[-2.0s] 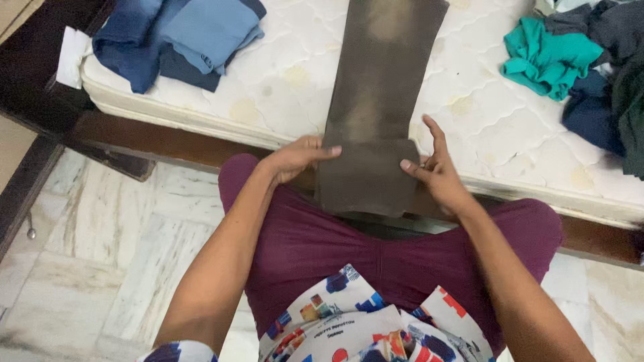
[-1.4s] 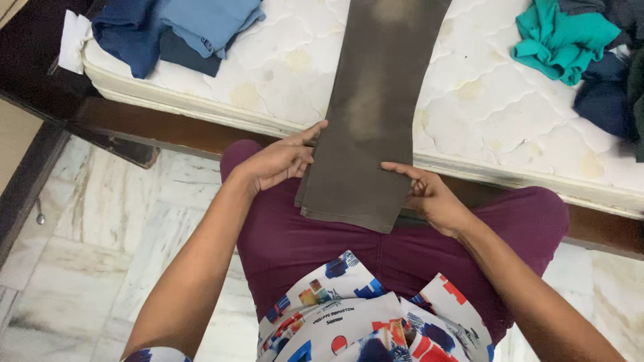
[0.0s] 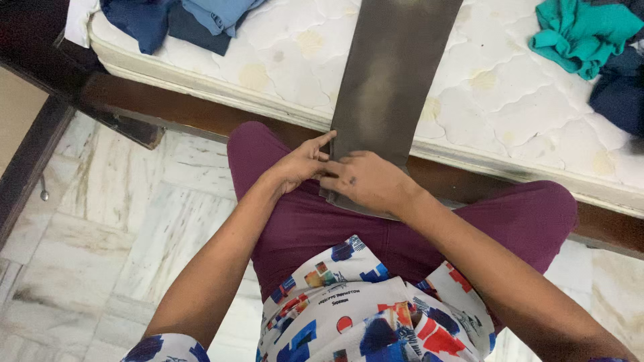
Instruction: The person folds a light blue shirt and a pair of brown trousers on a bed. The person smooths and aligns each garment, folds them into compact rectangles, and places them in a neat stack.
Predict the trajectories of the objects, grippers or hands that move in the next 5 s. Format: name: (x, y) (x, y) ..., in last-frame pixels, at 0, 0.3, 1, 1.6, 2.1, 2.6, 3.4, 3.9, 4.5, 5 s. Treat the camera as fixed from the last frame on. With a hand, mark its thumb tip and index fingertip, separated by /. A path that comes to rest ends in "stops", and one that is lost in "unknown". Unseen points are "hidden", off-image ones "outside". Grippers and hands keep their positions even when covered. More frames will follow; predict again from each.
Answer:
brown trousers: (387, 80) (389, 86) (387, 55) (398, 41) (393, 47) (393, 51) (393, 50) (390, 52) stops
left hand: (328, 170)/(329, 132) (329, 173)/(336, 134) (344, 136)/(355, 114) (351, 86)/(352, 82) (353, 109)/(345, 113) (343, 104)/(343, 106) (355, 88)/(353, 98) (349, 99)/(334, 95) (356, 93)/(339, 82) (356, 95)/(336, 92)
right hand: (340, 186)/(322, 181) (334, 191)/(317, 185) (387, 181)/(371, 146) (419, 135)/(397, 104) (408, 112)/(405, 111) (407, 111)/(423, 97) (417, 91)/(412, 101) (402, 98)/(413, 100) (409, 89)/(416, 92) (358, 150)/(363, 106)

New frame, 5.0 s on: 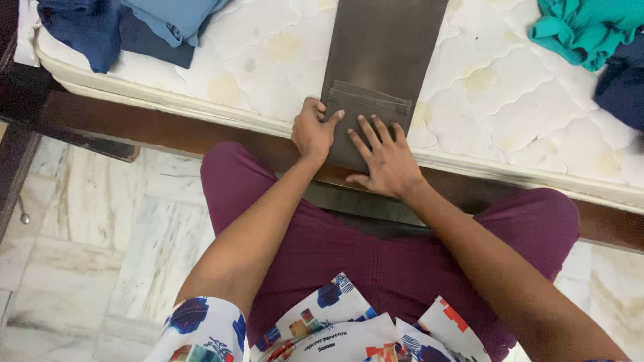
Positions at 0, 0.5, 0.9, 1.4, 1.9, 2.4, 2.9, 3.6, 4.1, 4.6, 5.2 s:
brown trousers: (380, 70) (385, 65) (391, 60) (398, 34) (395, 28) (396, 27) (395, 26) (395, 28) (403, 24) (394, 23) (404, 36)
left hand: (345, 114)/(323, 112) (336, 170)/(363, 113) (330, 142)/(353, 132) (353, 73)/(345, 72) (357, 87)/(346, 82) (351, 83)/(344, 98) (375, 77)/(376, 40) (373, 84)/(364, 57) (379, 122)/(374, 74) (357, 133)/(369, 102) (369, 110)/(366, 91)
right hand: (349, 177)/(353, 129) (377, 163)/(357, 127) (404, 158)/(379, 131) (413, 89)/(430, 66) (413, 74)/(424, 74) (421, 71)/(427, 83) (377, 74)/(382, 46) (410, 76)/(432, 52) (403, 122)/(398, 89) (404, 123)/(391, 108) (426, 120)/(433, 99)

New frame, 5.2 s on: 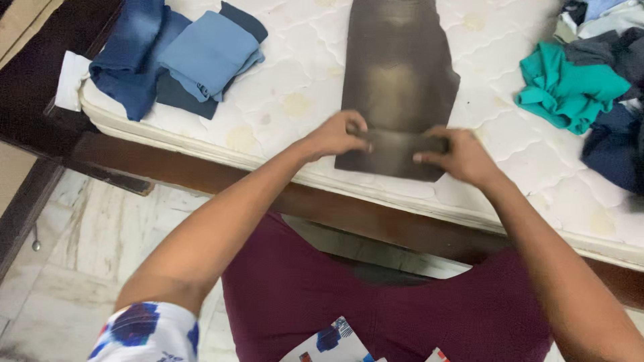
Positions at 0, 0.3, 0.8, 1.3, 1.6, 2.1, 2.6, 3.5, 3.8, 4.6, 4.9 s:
brown trousers: (396, 88) (398, 85) (392, 78) (390, 77) (392, 76) (391, 82) (394, 80) (390, 114) (391, 109) (395, 102) (394, 94)
left hand: (366, 150)/(364, 132) (369, 124)/(349, 106) (377, 122)/(374, 93) (374, 133)/(371, 113) (385, 154)/(373, 114) (366, 170)/(374, 128) (366, 166)/(377, 134) (344, 210)/(356, 172) (352, 185)/(352, 166) (360, 131)/(339, 119) (379, 138)/(386, 109)
right hand: (417, 160)/(424, 142) (413, 122)/(429, 110) (380, 124)/(383, 103) (374, 133)/(384, 108) (393, 137)/(412, 111) (389, 162)/(428, 118) (395, 159)/(392, 142) (408, 200)/(389, 184) (410, 178)/(406, 162) (432, 148)/(450, 137) (384, 131)/(393, 105)

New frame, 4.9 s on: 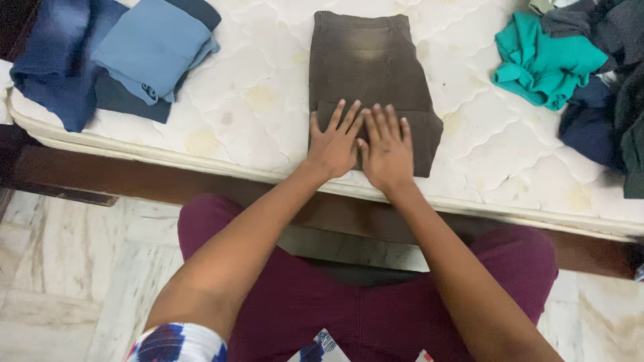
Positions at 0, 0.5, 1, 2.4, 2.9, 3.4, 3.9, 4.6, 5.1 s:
brown trousers: (369, 95) (365, 99) (365, 103) (372, 118) (376, 147) (386, 129) (386, 120) (382, 121) (372, 127)
left hand: (356, 144)/(362, 111) (358, 151)/(353, 121) (356, 154)/(350, 124) (336, 199)/(345, 163) (347, 125)/(367, 154) (330, 132)/(310, 119) (332, 115)/(309, 81) (368, 154)/(356, 95) (362, 170)/(354, 99)
right hand: (361, 138)/(369, 108) (370, 135)/(394, 113) (384, 152)/(402, 122) (384, 179)/(366, 163) (408, 188)/(393, 157) (396, 102)/(386, 87) (391, 87)/(379, 65) (360, 113)/(369, 84) (385, 148)/(402, 113)

